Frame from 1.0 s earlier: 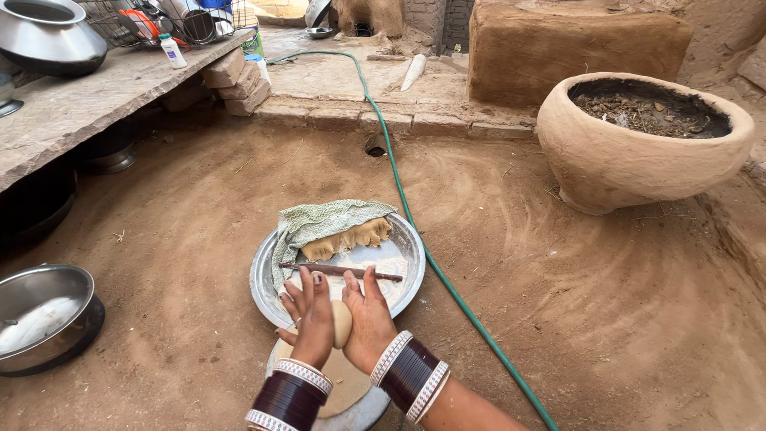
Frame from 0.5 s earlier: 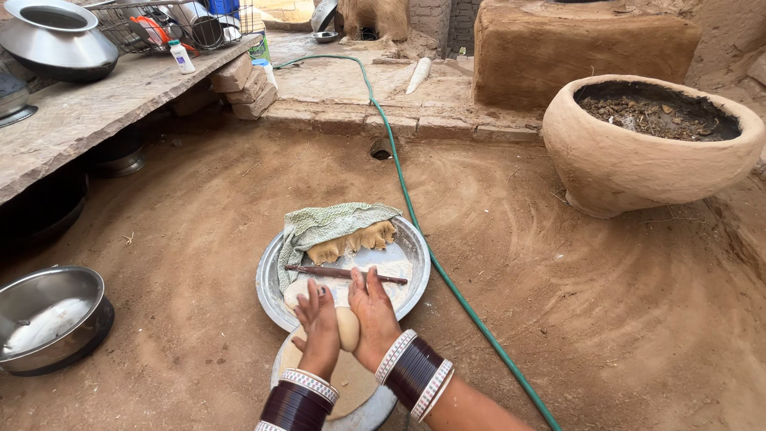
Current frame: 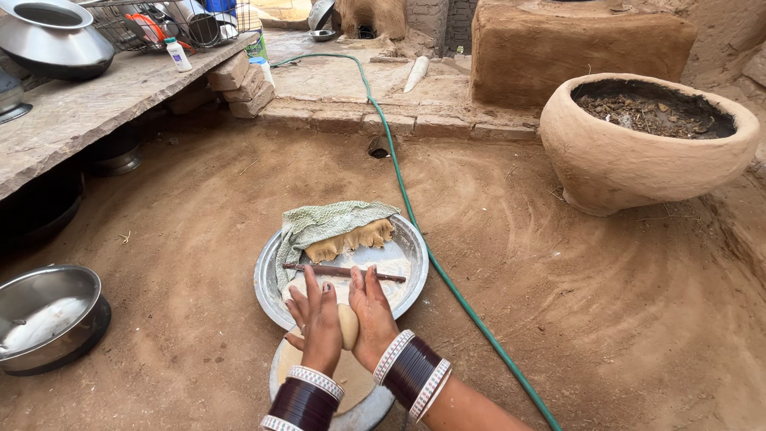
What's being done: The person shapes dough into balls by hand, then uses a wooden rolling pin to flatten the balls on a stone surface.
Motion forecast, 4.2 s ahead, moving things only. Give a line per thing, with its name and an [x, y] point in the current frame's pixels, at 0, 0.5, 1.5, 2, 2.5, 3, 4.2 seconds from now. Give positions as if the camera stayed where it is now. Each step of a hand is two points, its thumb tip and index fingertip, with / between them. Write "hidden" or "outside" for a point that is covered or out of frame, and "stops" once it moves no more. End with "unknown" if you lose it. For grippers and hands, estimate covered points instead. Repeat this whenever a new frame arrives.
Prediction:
smooth round dough ball: [347, 326] [335, 324] [359, 303] [336, 320] [353, 326] [331, 324] [350, 348]
left hand: [329, 286]/[308, 269] [310, 279]/[315, 261] [330, 279]/[342, 274] [336, 288]/[321, 272] [369, 313]/[362, 298] [353, 314]/[348, 302] [371, 340]/[361, 331]
right hand: [380, 268]/[349, 271] [372, 270]/[338, 274] [369, 274]/[339, 272] [348, 288]/[310, 295] [350, 278]/[315, 273] [353, 272]/[311, 274] [381, 277]/[333, 279]

